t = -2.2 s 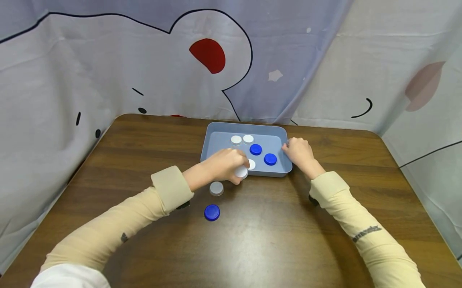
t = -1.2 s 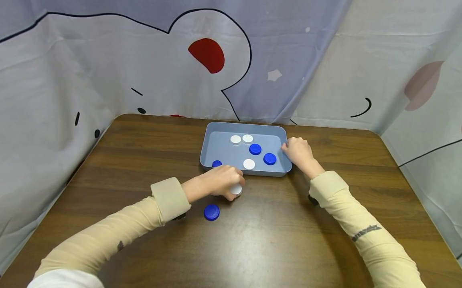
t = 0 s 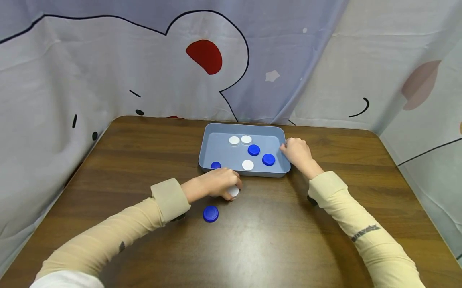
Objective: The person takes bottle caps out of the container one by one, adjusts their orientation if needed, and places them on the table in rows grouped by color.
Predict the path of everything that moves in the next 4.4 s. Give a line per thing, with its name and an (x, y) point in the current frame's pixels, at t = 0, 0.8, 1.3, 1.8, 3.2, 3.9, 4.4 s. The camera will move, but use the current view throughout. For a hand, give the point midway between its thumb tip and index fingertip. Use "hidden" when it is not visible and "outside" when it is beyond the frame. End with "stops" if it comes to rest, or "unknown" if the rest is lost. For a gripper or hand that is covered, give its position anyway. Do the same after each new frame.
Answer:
left hand: (233, 193) (237, 191) (237, 180) (229, 160) (215, 164) (216, 162) (219, 159)

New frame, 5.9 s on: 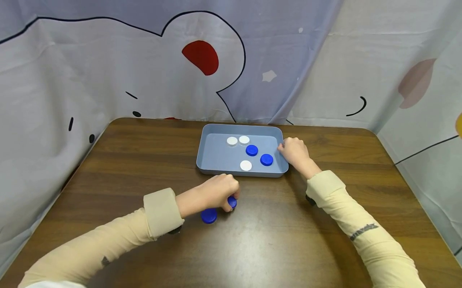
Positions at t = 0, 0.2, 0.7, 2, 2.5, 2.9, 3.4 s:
small blue bottle cap: (232, 202) (232, 208) (231, 214) stops
left hand: (228, 203) (229, 209) (229, 215) (236, 201) (238, 178) (241, 166) (246, 157)

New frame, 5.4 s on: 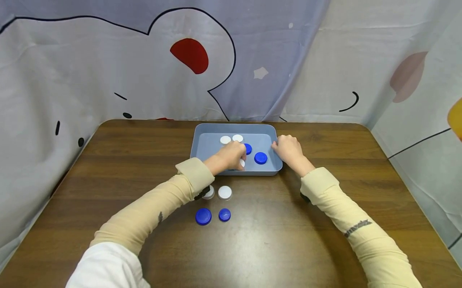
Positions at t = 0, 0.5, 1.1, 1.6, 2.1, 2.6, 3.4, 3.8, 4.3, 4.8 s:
white bottle cap: (242, 163) (243, 159) (244, 160) (246, 173) (246, 188) (245, 193) stops
left hand: (239, 165) (241, 162) (244, 162) (245, 174) (244, 190) (242, 194) (242, 194) (242, 195) (243, 195) (247, 194)

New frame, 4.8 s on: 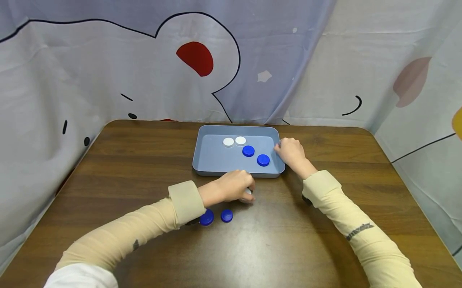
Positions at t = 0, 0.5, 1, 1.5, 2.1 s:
left hand: (250, 195) (251, 184) (250, 171) (249, 158) (250, 150)

